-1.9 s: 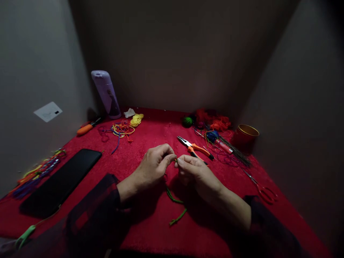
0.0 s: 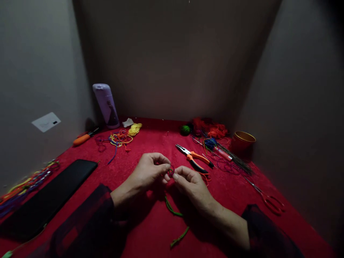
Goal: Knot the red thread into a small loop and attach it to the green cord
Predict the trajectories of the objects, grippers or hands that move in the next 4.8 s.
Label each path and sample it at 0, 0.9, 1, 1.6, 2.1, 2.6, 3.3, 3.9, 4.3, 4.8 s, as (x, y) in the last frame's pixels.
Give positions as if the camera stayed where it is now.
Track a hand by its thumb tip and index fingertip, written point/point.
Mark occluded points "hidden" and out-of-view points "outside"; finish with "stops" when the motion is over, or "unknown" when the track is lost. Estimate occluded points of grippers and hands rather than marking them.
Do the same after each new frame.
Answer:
left hand: (174, 166)/(171, 165) (173, 169)/(176, 170) (173, 170)/(174, 171) (171, 168)/(171, 168) (173, 167)/(171, 166) (175, 163)/(171, 168) (173, 168)/(174, 171) (172, 169)/(174, 166) (177, 171)/(176, 166) (175, 169)/(175, 162)
right hand: (172, 174)/(173, 180) (176, 170)/(177, 175) (176, 171)/(176, 175) (175, 171)/(170, 177) (176, 175)/(171, 175) (177, 173)/(172, 173) (178, 174)/(173, 175) (178, 174)/(174, 175) (177, 175)/(173, 174) (178, 171)/(177, 172)

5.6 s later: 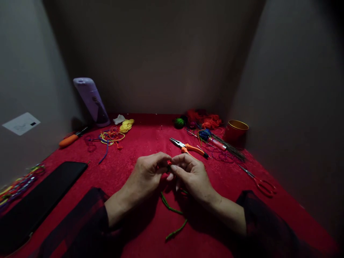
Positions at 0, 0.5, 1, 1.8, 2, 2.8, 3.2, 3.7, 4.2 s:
green cord: (169, 168) (171, 168) (170, 166) (172, 169) (170, 170) (161, 163) (156, 156) (157, 162) (166, 166)
left hand: (168, 169)/(174, 166) (166, 163)/(171, 152) (168, 160)/(166, 147) (164, 158)/(164, 154) (163, 157)/(161, 152) (141, 138)/(145, 142) (139, 138)/(145, 151) (146, 151)/(147, 137) (169, 163)/(169, 174)
right hand: (171, 165)/(171, 163) (172, 163)/(169, 163) (169, 163)/(171, 172) (171, 162)/(175, 171) (169, 164)/(173, 174) (170, 166)/(173, 175) (170, 166)/(173, 174) (171, 165)/(175, 176) (177, 160)/(174, 163)

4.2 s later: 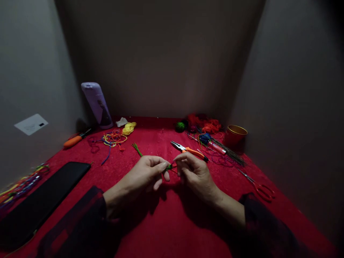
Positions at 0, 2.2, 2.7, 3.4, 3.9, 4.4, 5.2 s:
green cord: (167, 168) (159, 177) (154, 174) (152, 160) (157, 196) (158, 196) (160, 199)
small red thread loop: (174, 166) (160, 151) (152, 145) (155, 111) (157, 153) (162, 155) (167, 160)
left hand: (171, 164)/(170, 176) (165, 155)/(161, 164) (156, 148)/(153, 158) (160, 120)/(157, 125) (161, 155)/(159, 162) (164, 157)/(162, 166) (170, 167)/(170, 164)

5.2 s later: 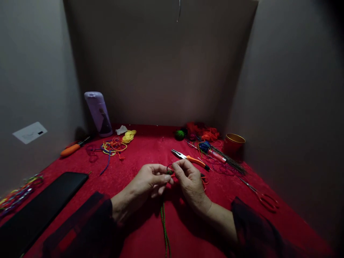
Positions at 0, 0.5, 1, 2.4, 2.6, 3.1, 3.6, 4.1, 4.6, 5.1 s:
left hand: (173, 177)/(173, 173) (174, 175)/(172, 178) (175, 172)/(172, 179) (167, 166)/(166, 173) (167, 165)/(165, 174) (168, 167)/(167, 174) (170, 171)/(169, 176) (167, 170)/(169, 173) (173, 172)/(171, 179) (173, 171)/(173, 179)
right hand: (174, 163)/(174, 170) (175, 162)/(175, 169) (175, 162)/(176, 170) (170, 172)/(172, 177) (171, 169)/(173, 175) (171, 167)/(172, 172) (171, 167)/(173, 172) (171, 167)/(173, 173) (173, 166)/(173, 174) (173, 165)/(175, 174)

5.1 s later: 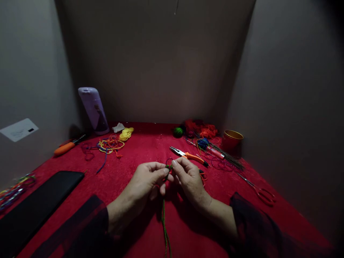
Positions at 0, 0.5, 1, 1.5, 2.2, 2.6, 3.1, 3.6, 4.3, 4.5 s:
left hand: (172, 168)/(172, 176) (168, 166)/(167, 172) (169, 168)/(168, 172) (169, 168)/(169, 172) (170, 168)/(167, 171) (173, 171)/(170, 174) (170, 170)/(169, 174) (171, 172)/(170, 172) (171, 170)/(169, 172) (169, 168)/(167, 169)
right hand: (172, 161)/(173, 170) (169, 166)/(170, 171) (170, 168)/(171, 172) (171, 167)/(172, 171) (173, 161)/(172, 168) (173, 161)/(174, 170) (173, 160)/(174, 172) (174, 159)/(177, 172) (174, 160)/(174, 173) (178, 157)/(173, 167)

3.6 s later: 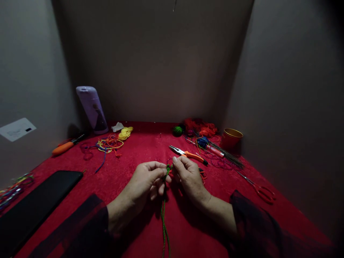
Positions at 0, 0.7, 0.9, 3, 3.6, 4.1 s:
green cord: (163, 209) (163, 209) (163, 207) (161, 202) stops
small red thread loop: (170, 163) (168, 163) (167, 161) (159, 162) (161, 161) (161, 161)
left hand: (170, 170)/(169, 171) (170, 169)/(168, 171) (168, 167)/(166, 168) (161, 163)/(159, 170) (164, 161)/(160, 168) (164, 163)/(161, 169)
right hand: (173, 157)/(176, 170) (173, 158)/(173, 171) (177, 156)/(172, 166) (220, 134)/(222, 134) (225, 134)/(227, 133) (226, 131)/(227, 130)

